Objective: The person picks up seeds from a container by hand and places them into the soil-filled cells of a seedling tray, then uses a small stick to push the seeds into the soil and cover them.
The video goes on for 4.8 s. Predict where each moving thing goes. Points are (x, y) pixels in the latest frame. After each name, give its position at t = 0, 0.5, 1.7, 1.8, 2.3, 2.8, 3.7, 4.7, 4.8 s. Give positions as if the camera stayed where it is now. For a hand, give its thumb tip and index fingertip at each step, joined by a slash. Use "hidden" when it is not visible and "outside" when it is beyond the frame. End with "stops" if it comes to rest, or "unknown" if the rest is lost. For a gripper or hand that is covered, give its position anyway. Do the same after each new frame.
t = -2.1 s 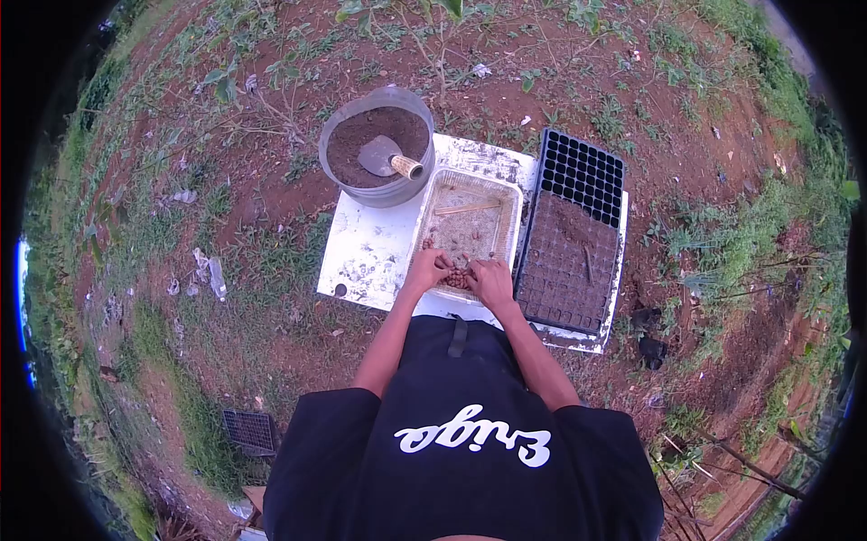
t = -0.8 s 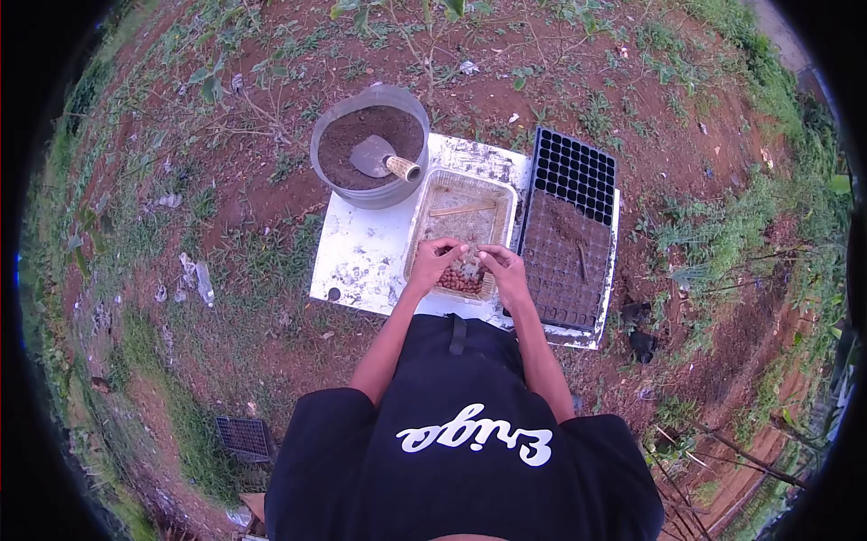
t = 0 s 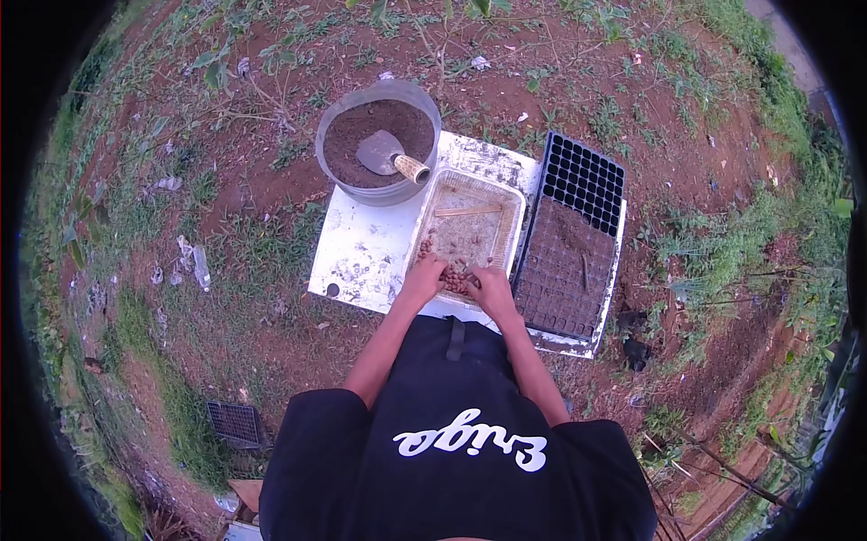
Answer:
small seed: hidden hidden (480, 244) (485, 244) (504, 263) (524, 270) (569, 279) (590, 227) (590, 225)
left hand: (442, 282)/(443, 268) (455, 207)/(460, 194) (481, 240)/(475, 240) (484, 244)/(481, 242) (501, 263)/(499, 263) (522, 267)/(522, 268) (569, 274)/(561, 280) (562, 290)/(561, 233) (562, 291)/(560, 232)
right hand: (469, 283)/(471, 274) (464, 283)/(463, 278) (500, 256)/(501, 246) (498, 257)/(499, 247) (504, 269)/(507, 267) (529, 274)/(526, 274) (573, 281)/(573, 279) (592, 226)/(592, 227) (592, 221)/(591, 222)

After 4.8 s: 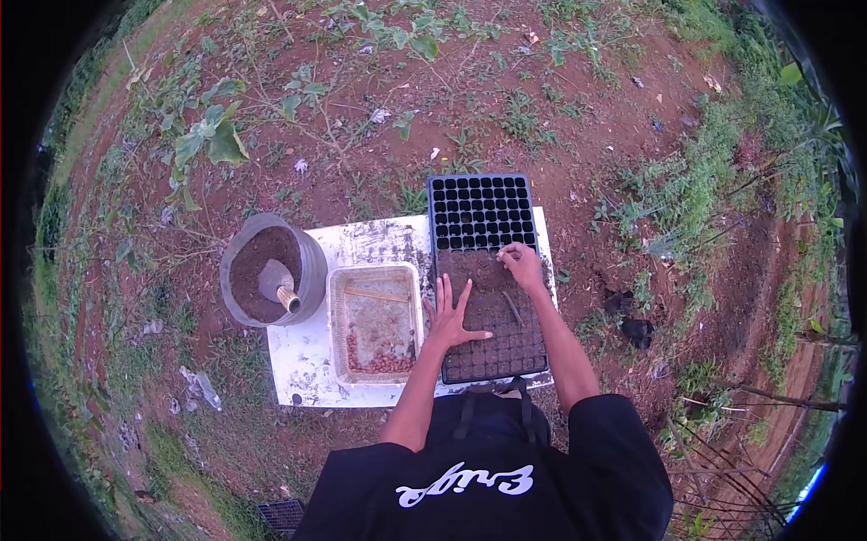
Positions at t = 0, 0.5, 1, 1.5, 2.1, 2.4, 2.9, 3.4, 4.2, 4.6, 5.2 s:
small dark wooden stick: (513, 308) (513, 308) (513, 308) (513, 308) (513, 308) (513, 308) (513, 308) (513, 312) (465, 272) (477, 274) (485, 265)
right hand: (500, 254)/(501, 254) (495, 253)/(497, 252) (497, 252)/(497, 251) (499, 248)/(499, 251) (500, 247)/(498, 245) (499, 252)/(502, 244) (498, 254)/(499, 248) (509, 316)/(515, 309) (465, 277)/(468, 276) (476, 273)/(479, 272) (487, 269)/(491, 270)

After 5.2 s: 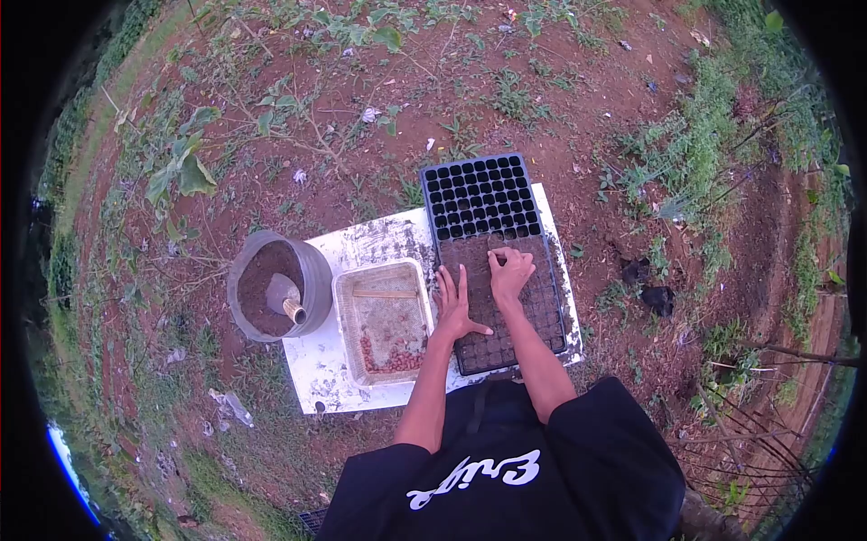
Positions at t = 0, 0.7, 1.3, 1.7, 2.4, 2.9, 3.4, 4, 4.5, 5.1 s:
small dark wooden stick: (489, 250) (503, 235) (482, 236) (482, 248) (478, 256) (488, 240) (496, 246) (484, 260) (481, 256) (484, 243)
right hand: (491, 254)/(496, 254) (505, 240)/(508, 236) (487, 233)/(487, 231) (489, 245)/(488, 244) (484, 253)/(483, 251) (495, 239)/(494, 235) (497, 250)/(498, 244) (485, 265)/(489, 261) (480, 263)/(484, 259) (486, 247)/(491, 245)

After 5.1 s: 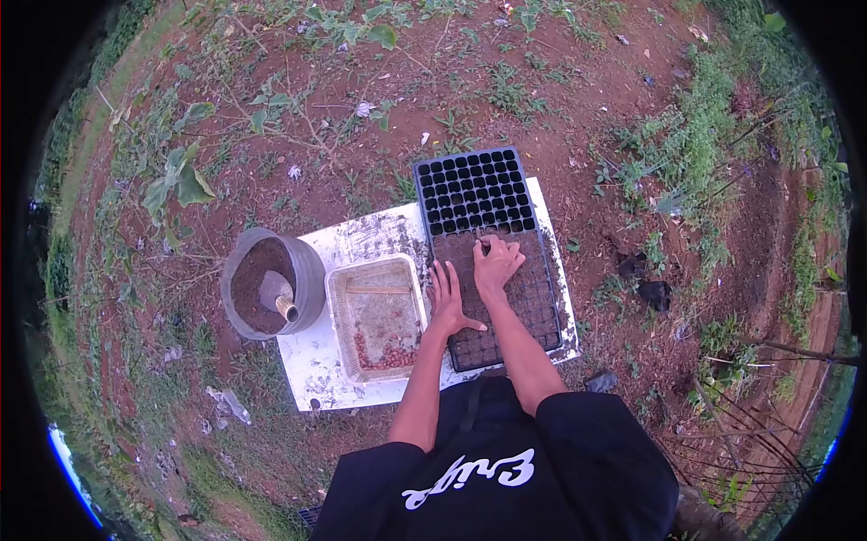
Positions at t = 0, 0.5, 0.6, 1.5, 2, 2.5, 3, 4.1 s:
small dark wooden stick: (478, 238) (523, 228) (526, 224) (520, 240) (510, 285) (513, 300) stops
left hand: (484, 330)/(447, 262) (485, 330)/(447, 262) (485, 331)/(447, 262) (485, 330)/(448, 261) (462, 326)/(450, 303) (378, 348)/(374, 341) (378, 345)/(375, 342) (381, 350)/(382, 337)
right hand: (480, 242)/(485, 240) (520, 234)/(525, 234) (530, 227)/(533, 226) (525, 242)/(524, 238) (515, 292)/(515, 286) (462, 318)/(451, 310) (404, 335)/(403, 331) (407, 352)/(401, 346)

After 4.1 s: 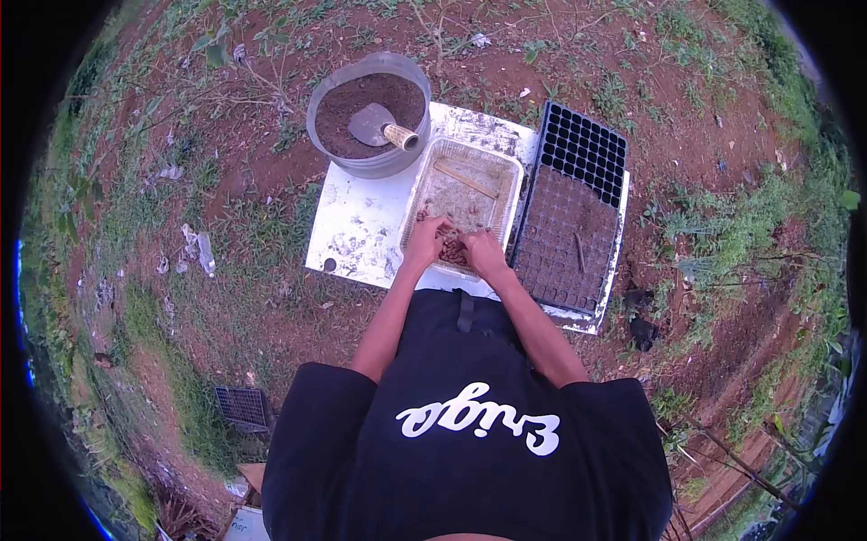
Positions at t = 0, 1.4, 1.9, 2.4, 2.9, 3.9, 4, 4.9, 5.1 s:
small seed: hidden hidden hidden (455, 228) (489, 245) (529, 263) (529, 266) (562, 254) (579, 239)
left hand: (441, 238)/(450, 225) (444, 233)/(440, 223) (445, 238)/(443, 226) (453, 229)/(454, 222) (485, 243)/(485, 241) (527, 262)/(526, 252) (527, 262)/(526, 252) (560, 250)/(565, 239) (577, 236)/(581, 226)
right hand: (464, 252)/(462, 244) (474, 238)/(471, 230) (470, 249)/(464, 244) (470, 238)/(473, 236) (491, 246)/(492, 247) (531, 267)/(530, 263) (529, 269)/(529, 266) (563, 257)/(559, 254) (582, 242)/(578, 241)

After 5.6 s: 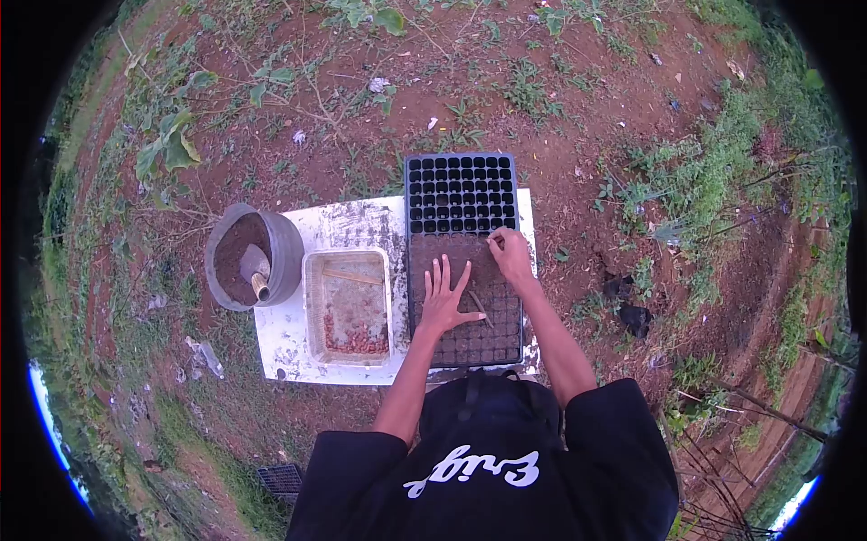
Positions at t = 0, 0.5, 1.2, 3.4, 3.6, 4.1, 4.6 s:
small dark wooden stick: (480, 307) (480, 307) (480, 307) (481, 255) (480, 253) (475, 251) (494, 246)

